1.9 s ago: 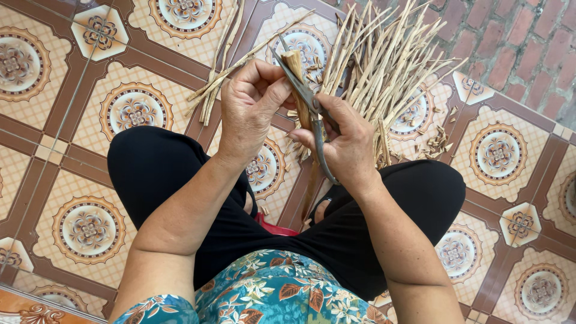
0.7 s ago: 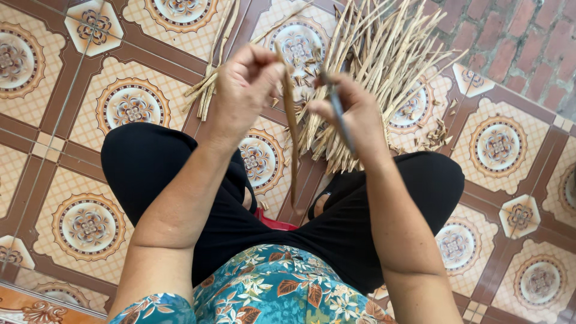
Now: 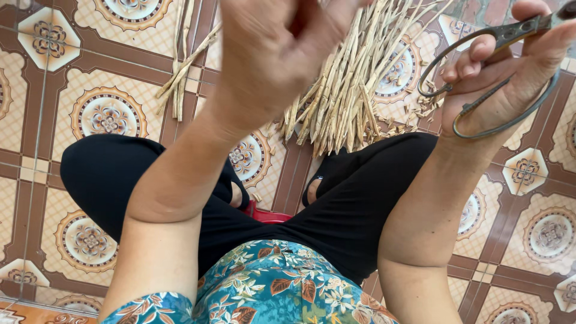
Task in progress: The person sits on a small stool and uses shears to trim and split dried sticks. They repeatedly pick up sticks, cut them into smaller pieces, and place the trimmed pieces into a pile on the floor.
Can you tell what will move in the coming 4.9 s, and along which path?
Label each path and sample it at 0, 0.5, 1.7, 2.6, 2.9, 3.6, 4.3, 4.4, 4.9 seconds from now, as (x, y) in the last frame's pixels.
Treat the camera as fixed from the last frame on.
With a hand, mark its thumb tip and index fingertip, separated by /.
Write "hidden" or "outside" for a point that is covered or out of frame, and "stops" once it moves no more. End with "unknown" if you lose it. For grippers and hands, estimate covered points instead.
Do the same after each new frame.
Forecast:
metal shears: (504, 54) (476, 66) (419, 21) (308, 53) (278, 66) (320, 44) (366, 29) (364, 28) (351, 33)
single dried stick: (295, 64) (329, 66) hidden hidden hidden hidden hidden hidden hidden
pair of dried sticks: (191, 61) (191, 61) (200, 47) (186, 47) (186, 48) (192, 86) (219, 108) (218, 111) (228, 86)
left hand: (351, 1)/(359, 3) (332, 127)/(339, 122) (206, 74)/(199, 70) (205, 2)/(219, 9) (222, 12)/(233, 22) (284, 78)/(284, 60) (289, 82)/(295, 78) (281, 63)/(290, 73) (296, 77)/(293, 70)
right hand: (548, 69)/(501, 43) (517, 49)/(476, 43) (450, 16)/(421, 18) (269, 88)/(297, 30) (252, 94)/(274, 51) (295, 70)/(300, 50) (329, 46)/(348, 11) (324, 48)/(343, 12) (312, 52)/(330, 21)

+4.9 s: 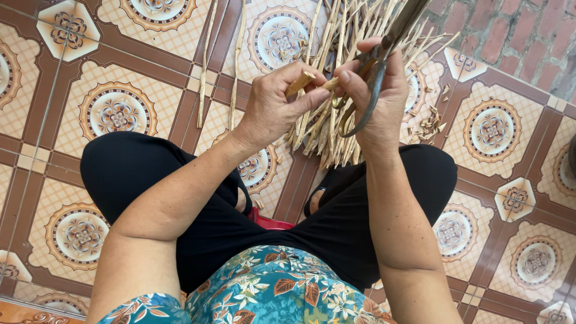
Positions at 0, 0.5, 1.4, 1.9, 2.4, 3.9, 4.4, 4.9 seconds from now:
metal shears: (379, 59) (320, 90) (318, 86) (329, 78) (341, 65) (373, 57) (386, 53) (345, 70)
pair of dried sticks: (304, 88) (276, 98) (287, 102) (256, 87) hidden (264, 61) (207, 37) (275, 72)
long dried stick: (238, 59) (238, 59) (238, 59) (238, 59) (238, 59) (323, 62) (326, 80) (308, 86)
left hand: (326, 92)/(323, 86) (288, 55)/(293, 50) (299, 61)/(307, 71) (265, 35)/(271, 53) unknown
right hand: (344, 72)/(361, 48) (294, 111)/(307, 75) (296, 109)/(306, 79) (312, 85)/(310, 80) (337, 67)/(326, 67) (331, 73)/(354, 46) (337, 70)/(362, 44) (309, 91)/(329, 59)

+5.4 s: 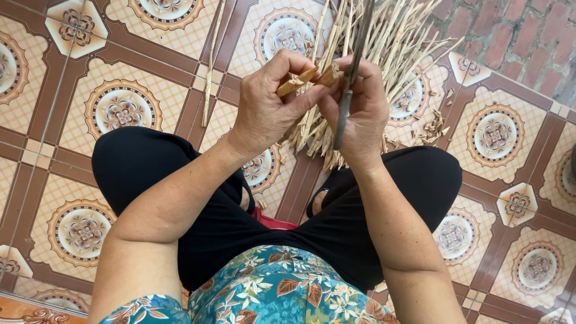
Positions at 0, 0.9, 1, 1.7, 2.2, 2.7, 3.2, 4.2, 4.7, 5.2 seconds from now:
metal shears: (348, 79) (315, 88) (315, 88) (312, 92) (312, 92) (363, 74) (350, 66) (371, 71) (335, 84) (332, 86)
pair of dried sticks: (290, 87) (271, 90) (271, 90) (272, 86) (270, 84) (194, 109) (164, 119) (269, 37) (274, 78) (282, 83)
long dried stick: (328, 79) (299, 107) (299, 107) (299, 107) (298, 107) (176, 120) (224, 180) (238, 134) (257, 159) (267, 158)
thin dried stick: (212, 61) (212, 61) (212, 61) (212, 61) (212, 61) (212, 61) (212, 61) (323, 2) (304, 79) (310, 95)
left hand: (324, 88)/(312, 78) (289, 63)/(289, 63) (287, 63)/(289, 63) (284, 58)/(292, 59) (285, 57)/(291, 56) (209, 38)/(201, 31) (203, 83)/(202, 83) (322, 14)/(324, 5) (313, 61)/(314, 60) (316, 63)/(313, 65)
right hand: (317, 91)/(339, 69) (289, 114)/(320, 71) (289, 114)/(320, 72) (283, 118)/(312, 77) (287, 111)/(309, 78) (342, 76)/(343, 72) (332, 77)/(336, 72) (342, 81)/(354, 64) (307, 105)/(329, 64) (304, 105)/(326, 71)

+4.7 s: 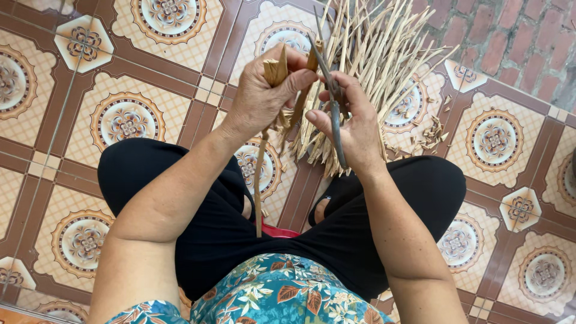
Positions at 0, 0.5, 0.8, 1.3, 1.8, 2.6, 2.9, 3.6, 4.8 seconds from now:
metal shears: (333, 95) (330, 96) (330, 99) (430, 96) hidden hidden hidden hidden hidden
pair of dried sticks: (275, 90) (283, 95) (285, 95) (241, 65) (319, 83) (376, 97) (364, 96) hidden hidden
long dried stick: (261, 167) (271, 166) (273, 170) (250, 142) (309, 110) (358, 84) (344, 86) (311, 83) hidden
thin dried stick: (303, 90) (311, 104) (309, 107) (266, 84) hidden hidden hidden hidden hidden
bundle of dried sticks: (364, 72) (364, 72) (364, 72) (364, 72) (364, 72) (364, 72) (364, 72) (364, 72) (409, 47)
left hand: (311, 74)/(312, 73) (314, 76)/(312, 77) (314, 75)/(313, 79) (274, 24)/(276, 29) unknown
right hand: (307, 114)/(327, 75) (304, 114)/(325, 82) (305, 114)/(321, 87) (402, 93)/(402, 75) (488, 182)/(481, 182) (414, 153)/(400, 154) (388, 105)/(384, 103) (409, 108)/(404, 116) (374, 88)/(365, 94)

